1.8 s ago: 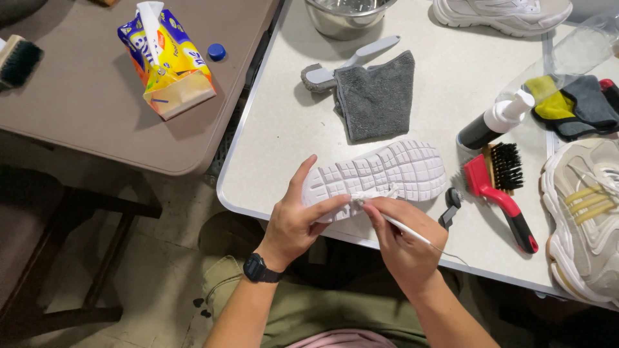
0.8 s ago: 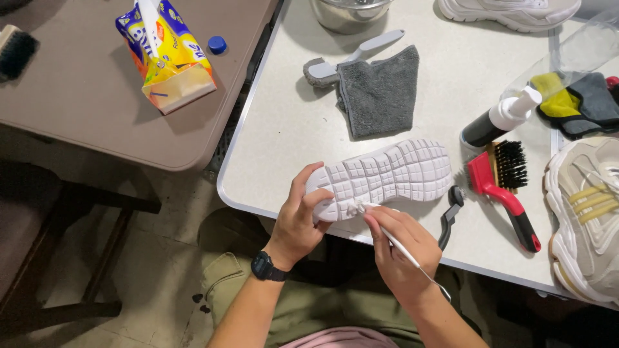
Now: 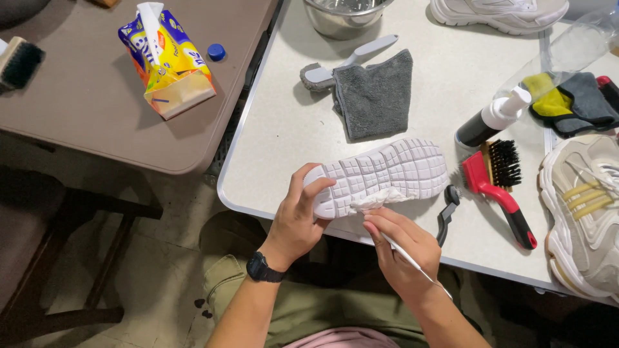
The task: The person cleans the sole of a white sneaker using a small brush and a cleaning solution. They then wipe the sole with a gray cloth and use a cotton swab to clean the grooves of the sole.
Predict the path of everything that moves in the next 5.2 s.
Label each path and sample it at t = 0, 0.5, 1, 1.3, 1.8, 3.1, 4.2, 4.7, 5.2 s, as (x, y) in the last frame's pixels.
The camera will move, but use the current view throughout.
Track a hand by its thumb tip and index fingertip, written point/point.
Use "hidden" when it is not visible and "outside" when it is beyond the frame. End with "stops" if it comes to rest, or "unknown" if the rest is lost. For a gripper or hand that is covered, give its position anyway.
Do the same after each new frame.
white sneaker with grid sole: (376, 176) (377, 173) (388, 167) (387, 167) (386, 168) (386, 172) stops
thin metal pick tool: (406, 256) (446, 226) (448, 206) (455, 216) (455, 230) (417, 235) (438, 226) (423, 205) (415, 205)
crumpled white tissue: (377, 199) (391, 186) (393, 179) (387, 180) (388, 177) (386, 189) (383, 174) (378, 172) (382, 168)
left hand: (328, 208)/(330, 182) (337, 211)/(327, 174) (352, 200)/(368, 180) (350, 201)/(362, 183) (349, 201)/(366, 183) (350, 203)/(358, 187) (344, 204)/(364, 188) (331, 208)/(352, 171) (335, 213)/(359, 171)
right hand: (370, 223)/(368, 222) (401, 208)/(394, 205) (402, 194)/(395, 194) (406, 197)/(400, 197) (403, 202)/(402, 199) (385, 208)/(382, 207) (392, 198)/(391, 194) (384, 184)/(384, 181) (382, 187)/(379, 186)

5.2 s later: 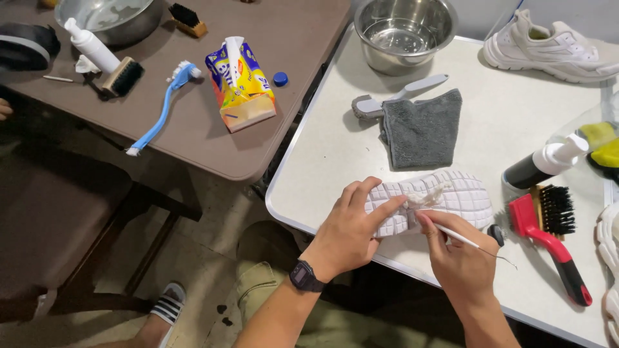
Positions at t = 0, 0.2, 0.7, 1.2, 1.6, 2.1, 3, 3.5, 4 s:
thin metal pick tool: (458, 237) (459, 230) (461, 244) (457, 227) (480, 233) (471, 229) (452, 226) (498, 224) (490, 221)
crumpled white tissue: (426, 197) (424, 193) (422, 190) (416, 179) (416, 179) (413, 183) (417, 187) (420, 189) (428, 188)
left hand: (374, 235)/(403, 197) (383, 232)/(403, 196) (379, 233)/(401, 197) (375, 235)/(398, 198) (371, 235)/(398, 191) (382, 231)/(401, 191) (373, 228)/(398, 184) (410, 246)/(404, 189) (408, 239)/(419, 188)
right hand: (425, 216)/(421, 214) (425, 208)/(421, 207) (423, 223)/(422, 217) (422, 206)/(423, 201) (434, 207)/(435, 200) (428, 198)/(423, 203) (420, 199)/(414, 205) (455, 194)/(450, 195) (451, 197)/(447, 200)

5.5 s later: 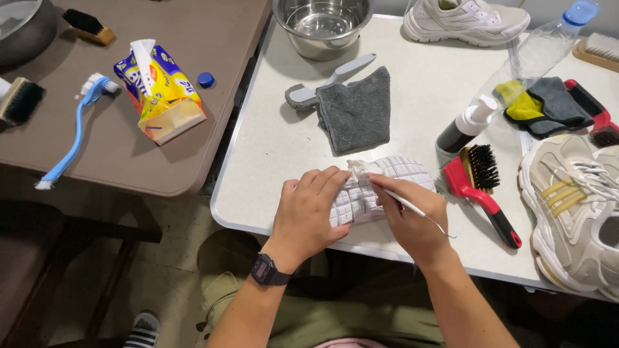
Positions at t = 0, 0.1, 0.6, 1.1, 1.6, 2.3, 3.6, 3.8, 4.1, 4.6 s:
thin metal pick tool: (406, 203) (400, 206) (411, 208) (406, 217) (410, 223) (410, 221) (427, 179) (430, 177) (433, 180) (459, 177)
crumpled white tissue: (360, 169) (360, 168) (362, 172) (364, 176) (365, 181) (363, 183) (366, 181) (368, 180) (368, 181) (392, 173)
right hand: (376, 182)/(367, 178) (372, 183)/(361, 179) (377, 183)/(368, 178) (374, 192)/(365, 189) (378, 198)/(368, 194) (377, 200)/(368, 196) (389, 185)/(386, 179) (391, 184)/(388, 177) (394, 186)/(393, 179) (421, 177)/(420, 179)

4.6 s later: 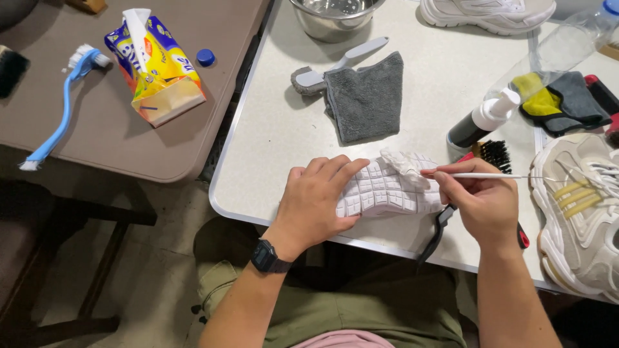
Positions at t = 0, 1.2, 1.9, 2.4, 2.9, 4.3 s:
thin metal pick tool: (477, 175) (468, 217) (415, 191) (404, 175) (401, 214) (433, 224)
crumpled white tissue: (404, 167) (381, 187) (378, 184) (377, 184) (376, 175) (378, 184)
left hand: (359, 217)/(364, 163) (357, 217)/(374, 176) (356, 216)/(373, 175) (356, 217)/(370, 168) (357, 219)/(368, 159) (353, 218)/(370, 184)
right hand: (435, 173)/(434, 174) (412, 198)/(419, 195) (391, 205)/(389, 197) (391, 193)/(386, 189) (398, 183)/(398, 184) (397, 204)/(397, 204)

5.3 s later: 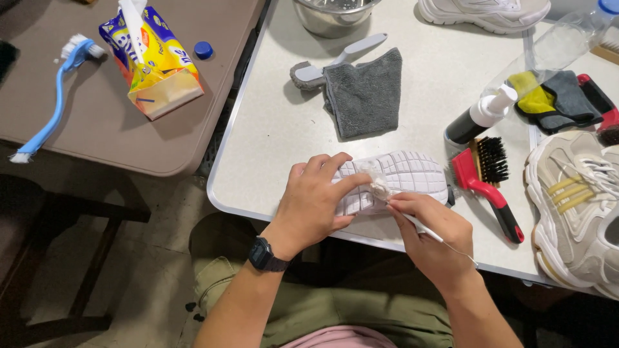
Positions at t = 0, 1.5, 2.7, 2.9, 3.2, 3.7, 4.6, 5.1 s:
thin metal pick tool: (425, 228) (393, 225) (388, 218) (386, 222) (382, 234) (430, 205) (419, 212) (402, 219)
crumpled white tissue: (376, 182) (372, 196) (368, 192) (377, 188) (391, 183) (414, 175) (399, 185) (401, 182)
left hand: (350, 221)/(366, 178) (352, 213)/(362, 166) (353, 213)/(357, 162) (351, 214)/(358, 163) (350, 215)/(359, 164) (349, 213)/(356, 163) (355, 212)/(377, 160) (363, 207)/(394, 180)
right hand: (393, 210)/(392, 209) (382, 195)/(376, 194) (391, 191)/(372, 190) (392, 195)/(375, 190) (389, 199)/(380, 196) (422, 182)/(414, 175) (415, 193)/(401, 185) (416, 193)/(398, 183)

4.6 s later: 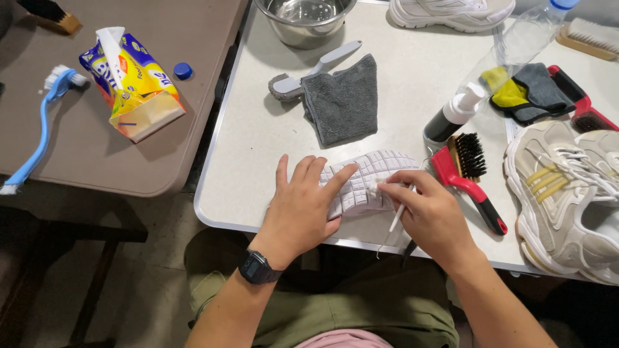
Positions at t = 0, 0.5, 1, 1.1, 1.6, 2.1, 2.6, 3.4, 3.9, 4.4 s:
thin metal pick tool: (399, 213) (383, 220) (467, 240) (467, 239) (434, 226) (411, 256) (414, 264) (451, 256) (429, 235) (416, 224)
crumpled white tissue: (378, 188) (379, 185) (384, 187) (384, 188) (385, 189) (385, 188) (386, 193) (389, 195) (384, 196) (379, 194)
left hand: (338, 218)/(354, 165) (346, 212)/(372, 183) (345, 214)/(364, 191) (345, 213)/(363, 189) (346, 212)/(362, 189) (347, 212)/(363, 188) (346, 213)/(362, 191) (346, 212)/(359, 193) (344, 214)/(356, 180) (345, 215)/(356, 179)
right hand: (394, 194)/(379, 188) (394, 194)/(376, 186) (435, 223)/(422, 194) (431, 221)/(415, 206) (395, 209)/(393, 205) (381, 226)/(379, 222) (385, 233)/(382, 230) (411, 231)/(411, 228) (394, 213)/(396, 206) (383, 203)/(384, 200)

